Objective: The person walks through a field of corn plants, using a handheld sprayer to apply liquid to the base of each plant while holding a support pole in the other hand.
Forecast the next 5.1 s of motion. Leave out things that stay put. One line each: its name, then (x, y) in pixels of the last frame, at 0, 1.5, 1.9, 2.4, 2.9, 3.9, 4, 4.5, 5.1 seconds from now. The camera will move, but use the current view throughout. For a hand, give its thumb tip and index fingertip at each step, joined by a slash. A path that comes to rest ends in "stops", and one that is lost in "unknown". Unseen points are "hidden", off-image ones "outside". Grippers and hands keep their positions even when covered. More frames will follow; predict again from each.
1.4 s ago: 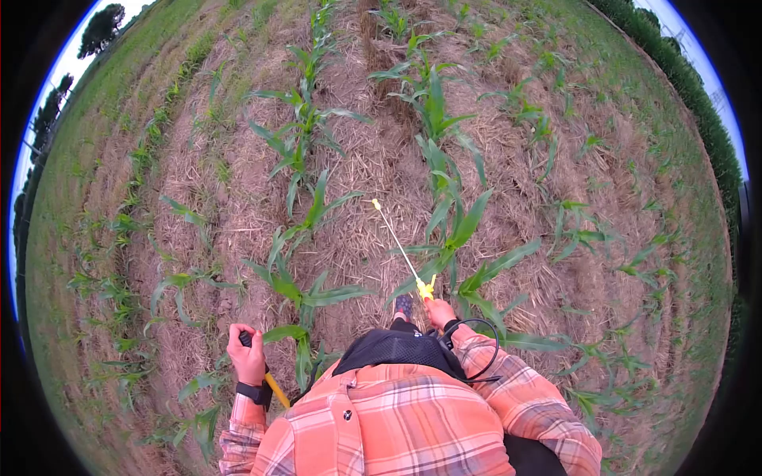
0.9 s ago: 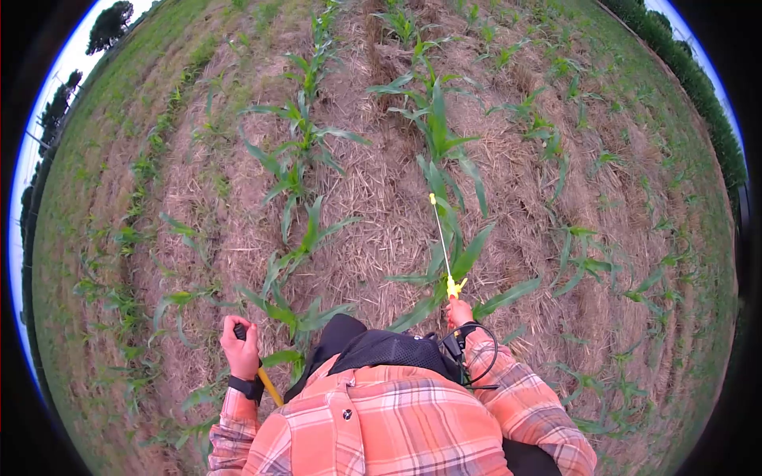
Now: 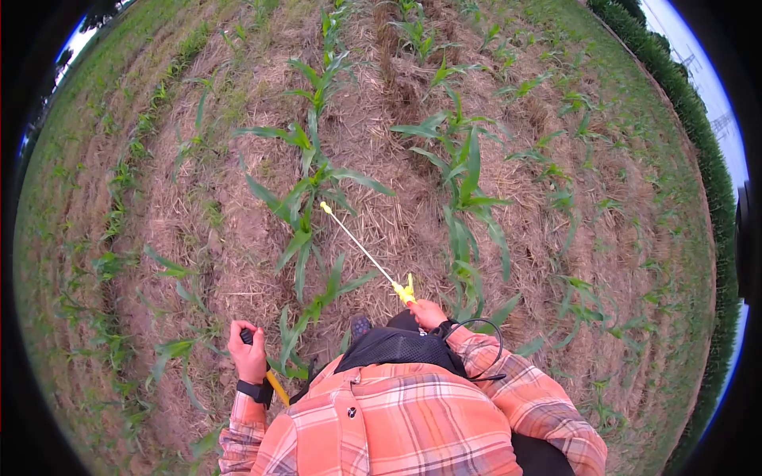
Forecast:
yellow and white sprayer wand: (374, 262) (390, 129) (361, 114) (428, 91) (434, 80) (377, 32) (389, 31) (422, 30) (384, 11)
yellow pole (pump lever) with black grip: (268, 372) (283, 154) (238, 92) (308, 67) (315, 43) (300, 18) (306, 15) outside outside
left hand: (258, 330)/(252, 332) (285, 127)/(282, 125) (233, 78)/(227, 77) (310, 51)/(308, 50) (315, 33)/(314, 31) (302, 13)/(301, 12) (308, 10)/(307, 9) outside outside
right hand: (409, 302)/(414, 313) (408, 159)/(409, 171) (389, 139)/(394, 149) (433, 112)/(430, 120) (438, 97)/(435, 104) (387, 43)/(386, 48) (395, 41)/(394, 46) (423, 38)/(419, 43) (394, 19)/(394, 23)

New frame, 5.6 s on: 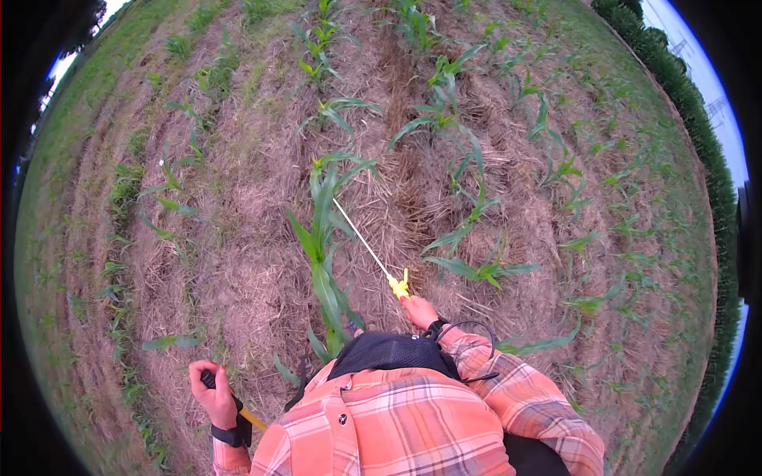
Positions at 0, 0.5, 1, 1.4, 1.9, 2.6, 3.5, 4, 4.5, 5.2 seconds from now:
yellow and white sprayer wand: (374, 255) (436, 214) (466, 180) (409, 136) (349, 101) (429, 65) (382, 31) (365, 19) (407, 10) outside
yellow pole (pump lever) with black grip: (240, 408) (268, 305) (285, 221) (265, 168) (250, 120) (306, 37) (295, 5) outside outside outside
left hand: (221, 369)/(215, 371) (264, 261)/(261, 261) (282, 178)/(278, 179) (264, 139)/(261, 139) (251, 101)/(247, 101) (303, 28)/(301, 27) (294, 1)/(292, 0) outside outside outside
right hand: (403, 299)/(406, 309) (443, 252)/(438, 263) (469, 211)/(463, 222) (425, 166)/(423, 177) (378, 123)/(383, 134) (435, 83)/(432, 90) (395, 43)/(395, 49) (381, 28)/(383, 34) (412, 18)/(410, 23) (390, 3)/(390, 8)

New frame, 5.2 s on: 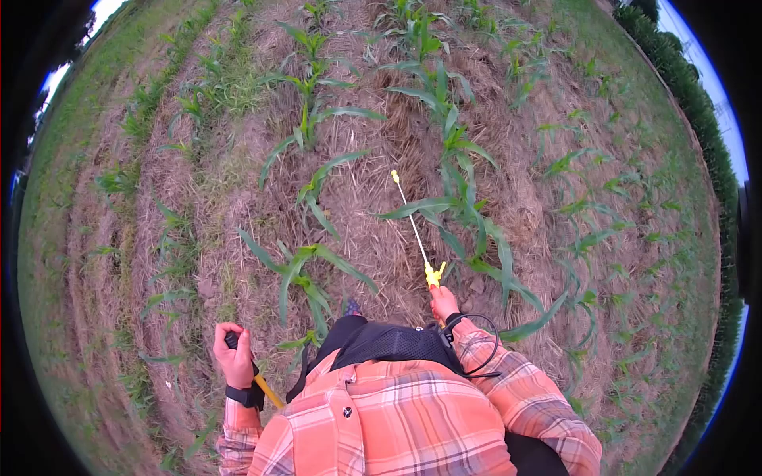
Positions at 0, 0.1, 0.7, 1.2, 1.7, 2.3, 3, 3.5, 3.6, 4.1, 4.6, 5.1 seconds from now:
yellow and white sprayer wand: (420, 243) (401, 230) (353, 197) (413, 152) (417, 124) (344, 87) (393, 58) (400, 47) (397, 45) (372, 22) (363, 7) (369, 1)
yellow pole (pump lever) with black grip: (256, 376) (238, 357) (225, 289) (268, 180) (263, 129) (237, 96) (282, 36) (300, 15) (299, 13) outside outside outside
left hand: (246, 331)/(240, 333) (228, 311)/(223, 313) (220, 244)/(216, 246) (268, 145)/(263, 145) (267, 106)/(264, 106) (241, 80)/(237, 81) (282, 27)/(278, 27) (301, 10)/(297, 9) (300, 8)/(296, 8) outside outside outside
right hand: (432, 285)/(431, 293) (416, 271)/(416, 278) (384, 233)/(385, 240) (427, 187)/(427, 188) (426, 147)/(436, 146) (368, 104)/(375, 101) (405, 73)/(408, 73) (410, 57)/(413, 60) (405, 54)/(408, 58) (380, 28)/(395, 27) (371, 13)/(384, 10) (380, 8)/(387, 3)

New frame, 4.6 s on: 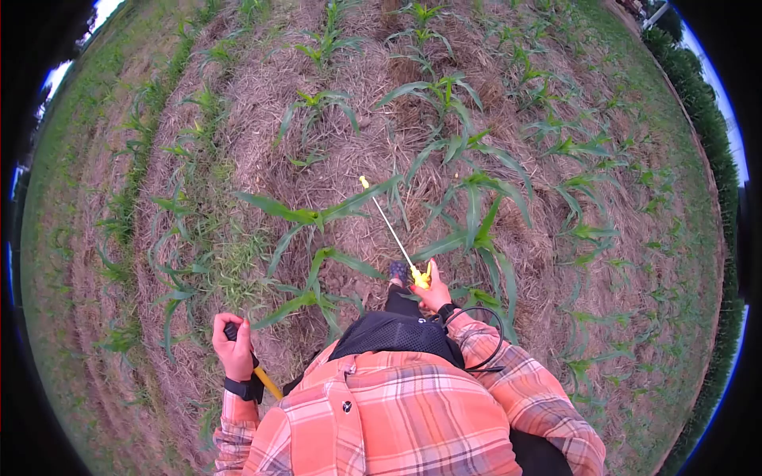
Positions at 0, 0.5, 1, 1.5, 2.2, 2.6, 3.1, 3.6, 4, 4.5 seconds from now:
yellow and white sprayer wand: (400, 245) (410, 195) (439, 168) (412, 132) (385, 98) (409, 86) (391, 66) (372, 53) (373, 45) (401, 30)
yellow pole (pump lever) with black grip: (257, 369) (278, 277) (278, 218) (246, 158) (262, 99) (293, 57) (287, 42) (283, 26) (280, 17) outside
left hand: (244, 322)/(239, 323) (269, 224)/(263, 226) (274, 176)/(269, 177) (250, 128)/(245, 129) (264, 80)/(259, 81) (292, 44)/(289, 44) (288, 32)/(284, 32) unknown
right hand: (415, 288)/(436, 260) (429, 237)/(442, 208) (448, 210)/(464, 188) (421, 170)/(435, 153) (406, 115)/(417, 111) (422, 101)/(428, 103) (404, 75)/(409, 79) (384, 61)/(389, 64) (385, 52)/(389, 55) (412, 36)/(413, 41)

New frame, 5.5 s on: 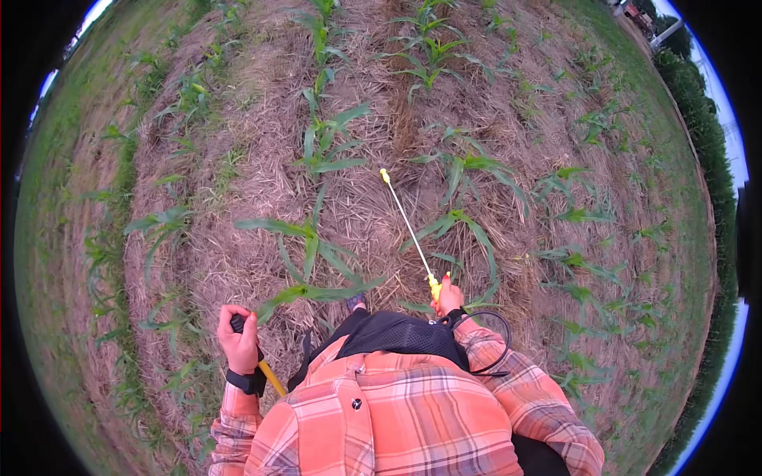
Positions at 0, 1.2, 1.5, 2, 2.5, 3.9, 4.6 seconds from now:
yellow and white sprayer wand: (416, 242) (442, 156) (450, 147) (414, 104) (360, 78) (429, 27) outside
yellow pole (pump lever) with black grip: (262, 363) (297, 194) (303, 178) (262, 126) (251, 92) outside outside
left hand: (252, 314)/(246, 316) (293, 150)/(288, 151) (300, 138)/(293, 138) (264, 99)/(258, 100) (253, 74)/(247, 75) outside outside
right hand: (448, 275)/(435, 295) (469, 185)/(456, 203) (476, 178)/(462, 194) (445, 130)/(435, 148) (400, 92)/(397, 110) (445, 42)/(433, 48) outside/(384, 6)

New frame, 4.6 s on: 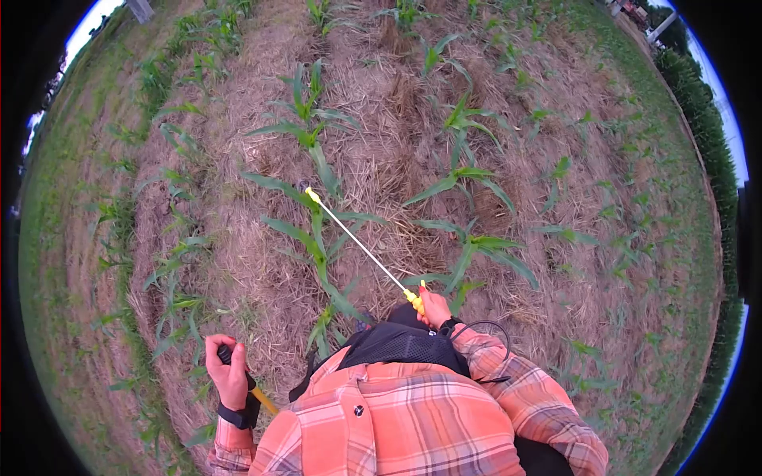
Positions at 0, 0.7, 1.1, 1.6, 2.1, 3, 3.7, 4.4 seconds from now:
yellow and white sprayer wand: (371, 256) (481, 186) (493, 168) (378, 124) (361, 97) (461, 62) (359, 31) (388, 16)
yellow pole (pump lever) with black grip: (254, 388) (309, 247) (301, 197) (268, 160) (269, 119) (309, 49) (292, 27) (315, 2)
left hand: (240, 345)/(233, 345) (306, 202)/(302, 202) (304, 159)/(298, 158) (274, 133)/(269, 132) (271, 98)/(267, 97) (312, 40)/(308, 38) (295, 19)/(292, 19) outside
right hand: (422, 287)/(417, 306) (499, 224)/(481, 235) (503, 204)/(485, 212) (412, 145)/(405, 164) (395, 112)/(391, 128) (470, 80)/(456, 86) (386, 37)/(382, 48) (406, 23)/(400, 30)

